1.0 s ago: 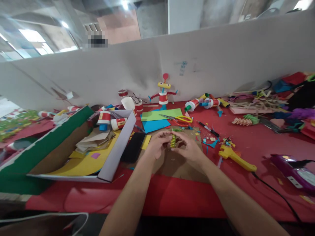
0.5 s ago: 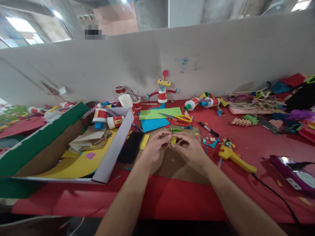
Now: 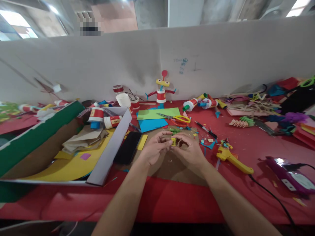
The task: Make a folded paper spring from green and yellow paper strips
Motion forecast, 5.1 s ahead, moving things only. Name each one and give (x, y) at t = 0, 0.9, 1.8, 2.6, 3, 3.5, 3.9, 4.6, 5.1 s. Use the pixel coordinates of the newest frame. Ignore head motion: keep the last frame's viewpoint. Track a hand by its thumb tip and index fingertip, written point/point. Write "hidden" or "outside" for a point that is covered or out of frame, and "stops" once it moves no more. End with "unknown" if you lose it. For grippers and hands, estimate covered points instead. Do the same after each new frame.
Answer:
yellow and green folded paper spring: (173, 142) (175, 141) (175, 137) (172, 137) (176, 138) (176, 139) (175, 136) stops
left hand: (173, 142)/(172, 133) (176, 142)/(174, 136) (172, 139)/(172, 136) (171, 140)/(171, 132) (167, 142)/(166, 131) (169, 142)/(170, 137) (171, 145)/(173, 139) (170, 145)/(171, 131) (169, 143)/(172, 137)
right hand: (173, 146)/(171, 138) (175, 144)/(173, 140) (173, 144)/(174, 131) (177, 140)/(176, 134) (181, 140)/(180, 133) (182, 142)/(181, 135) (180, 138)/(180, 133) (180, 139)/(180, 129) (183, 140)/(182, 132)

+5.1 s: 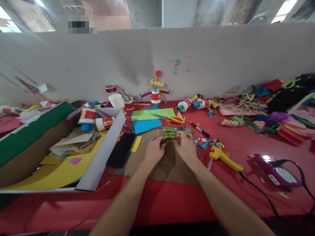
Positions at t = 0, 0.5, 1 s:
right hand: (177, 140)/(176, 133) (175, 142)/(173, 140) (174, 143)/(172, 141)

